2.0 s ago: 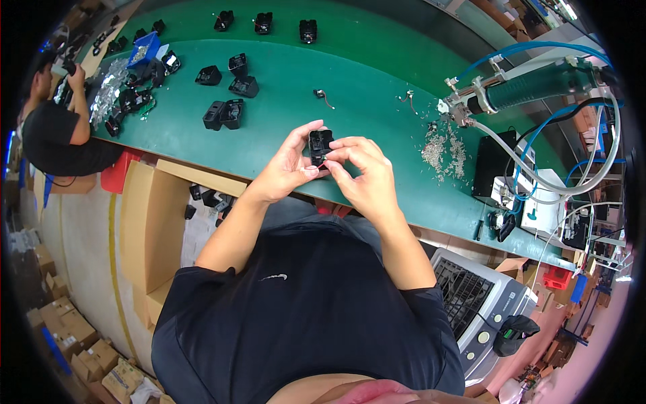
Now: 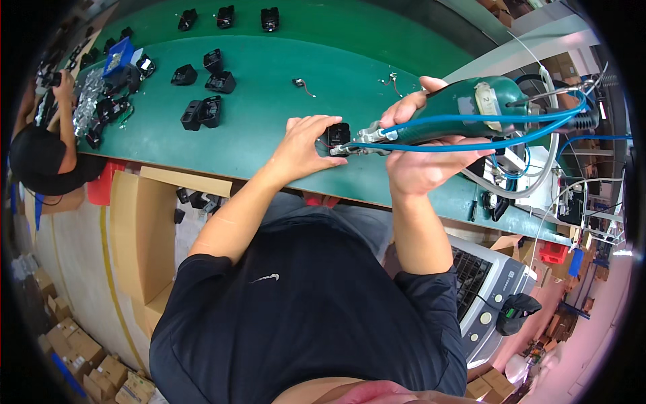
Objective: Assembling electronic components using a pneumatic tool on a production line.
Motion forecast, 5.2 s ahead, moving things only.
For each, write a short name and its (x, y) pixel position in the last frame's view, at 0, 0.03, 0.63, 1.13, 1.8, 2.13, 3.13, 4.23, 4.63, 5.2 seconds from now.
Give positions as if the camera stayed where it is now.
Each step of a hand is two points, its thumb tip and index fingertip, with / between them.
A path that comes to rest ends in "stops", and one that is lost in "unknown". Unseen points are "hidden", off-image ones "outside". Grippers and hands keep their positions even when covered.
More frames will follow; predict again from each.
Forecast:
black plastic housing: (338, 138) (338, 138) (340, 138) (337, 145) (332, 144) (342, 114) (286, 24) stops
black plastic housing: (220, 83) (220, 83) (220, 83) (220, 83) (220, 83) (220, 83) (226, 83) (309, 144) (311, 146) (322, 142)
green pneumatic screwdriver with blue hoses: (459, 111) (460, 112) (451, 110) (446, 98) (424, 101) (549, 111) (523, 71) stops
small component with wire lead: (300, 83) (300, 83) (300, 83) (300, 83) (300, 83) (300, 83) (300, 80) (316, 148) (314, 151) (322, 143)
left hand: (340, 164)/(339, 119) (340, 164)/(340, 119) (341, 164)/(339, 119) (340, 167)/(341, 122) (340, 167)/(338, 124) (342, 134)/(341, 86) (230, 99)/(237, 68) (318, 160)/(312, 111) (313, 161)/(318, 113) (324, 161)/(330, 118)
right hand: (503, 165)/(421, 77) (501, 165)/(421, 78) (491, 153)/(416, 77) (497, 141)/(407, 62) (461, 143)/(381, 75) (592, 140)/(545, 54) (303, 82)/(302, 78) (321, 158)/(323, 150) (319, 158)/(320, 151) (340, 151)/(339, 137)

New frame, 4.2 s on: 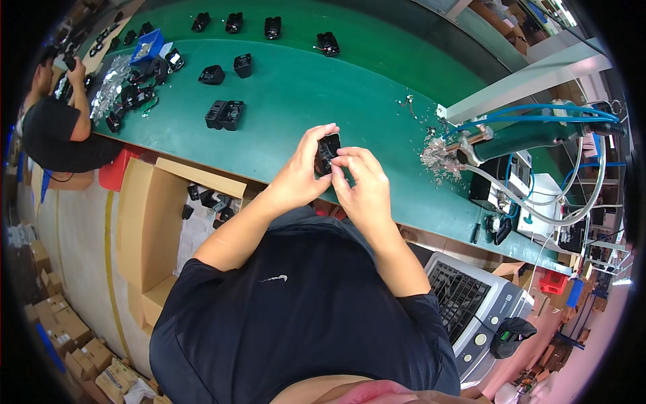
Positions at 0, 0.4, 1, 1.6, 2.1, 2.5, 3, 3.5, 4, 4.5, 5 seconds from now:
black plastic housing: (327, 155) (328, 156) (340, 154) (354, 153) (352, 159) (350, 159) (352, 160) (352, 160) (351, 160) (353, 157) (354, 155)
green pneumatic screwdriver with blue hoses: (520, 138) (520, 138) (520, 138) (493, 122) (454, 125) (446, 126) (453, 121) (447, 119) (446, 117) (474, 125) (473, 125)
left hand: (333, 171)/(332, 124) (328, 172)/(337, 127) (338, 173)/(348, 132) (352, 177)/(356, 132) (353, 180)/(359, 138) (352, 181)/(358, 141) (353, 180)/(359, 140) (352, 182)/(359, 140) (353, 180)/(360, 140) (351, 179)/(360, 140) (348, 170)/(344, 158)
right hand: (336, 169)/(339, 162) (334, 169)/(336, 163) (355, 164)/(355, 151) (524, 154)/(477, 84) (466, 160)/(424, 92) (458, 164)/(416, 99) (462, 157)/(421, 89) (459, 156)/(422, 90) (459, 154)/(420, 87) (485, 163)/(445, 88) (484, 165)/(443, 88)

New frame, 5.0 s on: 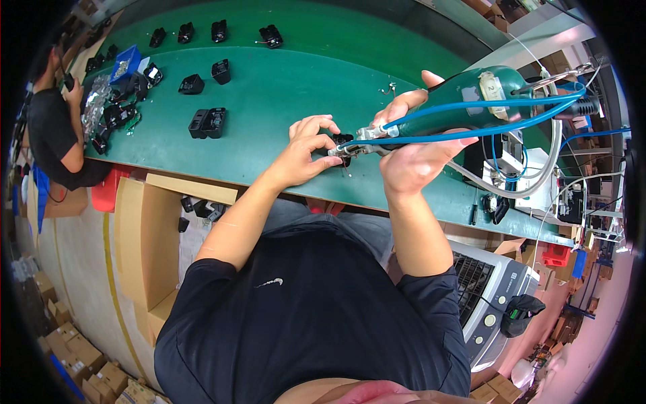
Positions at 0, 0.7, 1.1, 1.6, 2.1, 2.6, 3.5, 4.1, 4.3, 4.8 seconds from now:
black plastic housing: (341, 149) (337, 154) (338, 157) (338, 158) (339, 155) (338, 155) (338, 155) (308, 114) (300, 66) (286, 33)
green pneumatic screwdriver with blue hoses: (459, 106) (453, 108) (441, 107) (424, 107) (486, 95) (448, 116) (444, 120) (515, 108) (497, 115) (531, 106)
left hand: (338, 165)/(332, 154) (342, 174)/(344, 127) (343, 178)/(347, 131) (344, 180)/(347, 136) (343, 177)/(344, 136) (344, 178)/(346, 138) (342, 177)/(344, 139) (294, 92)/(326, 107) (307, 75)/(299, 44) (267, 60)/(263, 38)
right hand: (475, 146)/(424, 72) (468, 145)/(417, 74) (454, 146)/(405, 77) (441, 138)/(393, 80) (549, 92)/(511, 45) (476, 148)/(411, 78) (459, 149)/(407, 90) (551, 119)/(516, 66) (494, 121)/(491, 91) (521, 110)/(541, 95)

